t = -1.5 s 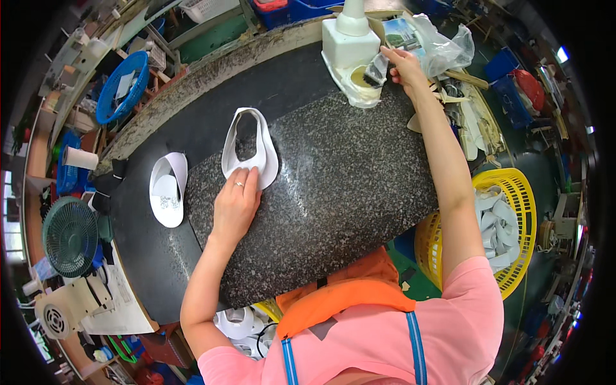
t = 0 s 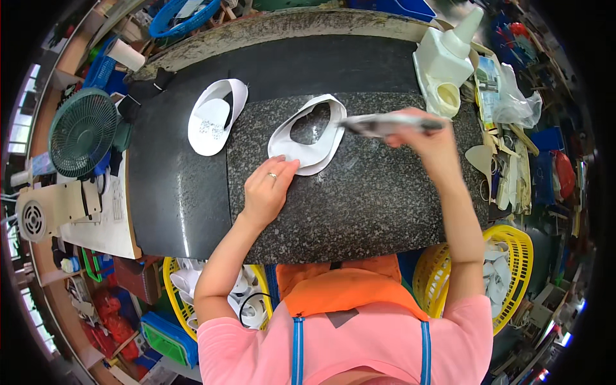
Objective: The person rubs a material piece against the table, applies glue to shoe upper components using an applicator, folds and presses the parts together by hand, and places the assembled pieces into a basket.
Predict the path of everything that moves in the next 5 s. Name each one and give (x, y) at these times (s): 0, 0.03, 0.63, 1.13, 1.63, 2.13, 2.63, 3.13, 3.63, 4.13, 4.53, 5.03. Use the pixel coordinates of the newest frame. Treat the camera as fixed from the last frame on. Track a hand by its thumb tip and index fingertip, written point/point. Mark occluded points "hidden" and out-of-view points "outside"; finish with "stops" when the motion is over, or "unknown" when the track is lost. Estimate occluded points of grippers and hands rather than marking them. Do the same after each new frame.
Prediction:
white shoe upper: (308, 137) (307, 137) (301, 147) (304, 139) (305, 138) (287, 175) (280, 178) (300, 111) (298, 112) (251, 144) (235, 145) (145, 284)
glue brush: (390, 124) (369, 129) (303, 127) (328, 142) (317, 142) (459, 93) (318, 199) (321, 144) (326, 105) (292, 138) (259, 178) (342, 170)
left hand: (287, 175)/(295, 163) (288, 176)/(295, 164) (293, 185)/(294, 175) (293, 185)/(297, 174) (292, 180)/(295, 173) (243, 182)/(225, 158) (254, 210)/(243, 193) (301, 65)/(305, 47) (295, 77)/(303, 67) (219, 134)/(223, 116) (209, 145)/(211, 131) (140, 306)/(132, 297)
right hand: (400, 134)/(394, 118) (377, 140)/(369, 123) (311, 135)/(298, 128) (346, 146)/(324, 142) (337, 146)/(334, 147) (459, 97)/(463, 90) (338, 209)/(319, 197) (333, 147)/(324, 142) (330, 121)/(323, 107) (303, 145)/(286, 134) (282, 180)/(260, 176) (347, 165)/(329, 152)

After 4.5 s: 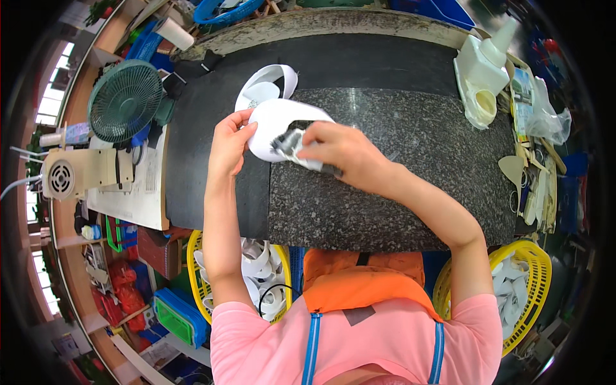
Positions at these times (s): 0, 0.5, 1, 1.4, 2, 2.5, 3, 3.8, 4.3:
white shoe upper: (281, 127) (169, 253) (199, 235) (211, 229) (168, 281) (186, 299) hidden hidden hidden
white shoe upper with printed marking: (265, 87) (265, 87) (265, 87) (265, 87) (265, 87) (265, 87) (265, 87) (257, 102) (242, 110)
glue brush: (305, 157) (385, 157) (255, 270) (248, 265) (276, 215) (348, 171) (373, 177) (486, 122) (495, 96)
left hand: (256, 124)/(259, 112) (160, 274)/(153, 264) (179, 267)/(175, 253) (191, 259)/(186, 244) (171, 298)/(165, 295) (196, 315)/(190, 313) (217, 301)/(214, 301) (270, 136)/(259, 113) (237, 150)/(234, 134)
right hand: (326, 162)/(306, 155) (390, 153)/(375, 139) (274, 268)/(247, 267) (267, 265)/(242, 259) (295, 215)/(261, 211) (356, 172)/(340, 161) (380, 181)/(370, 160) (482, 122)/(485, 114) (496, 95)/(498, 91)

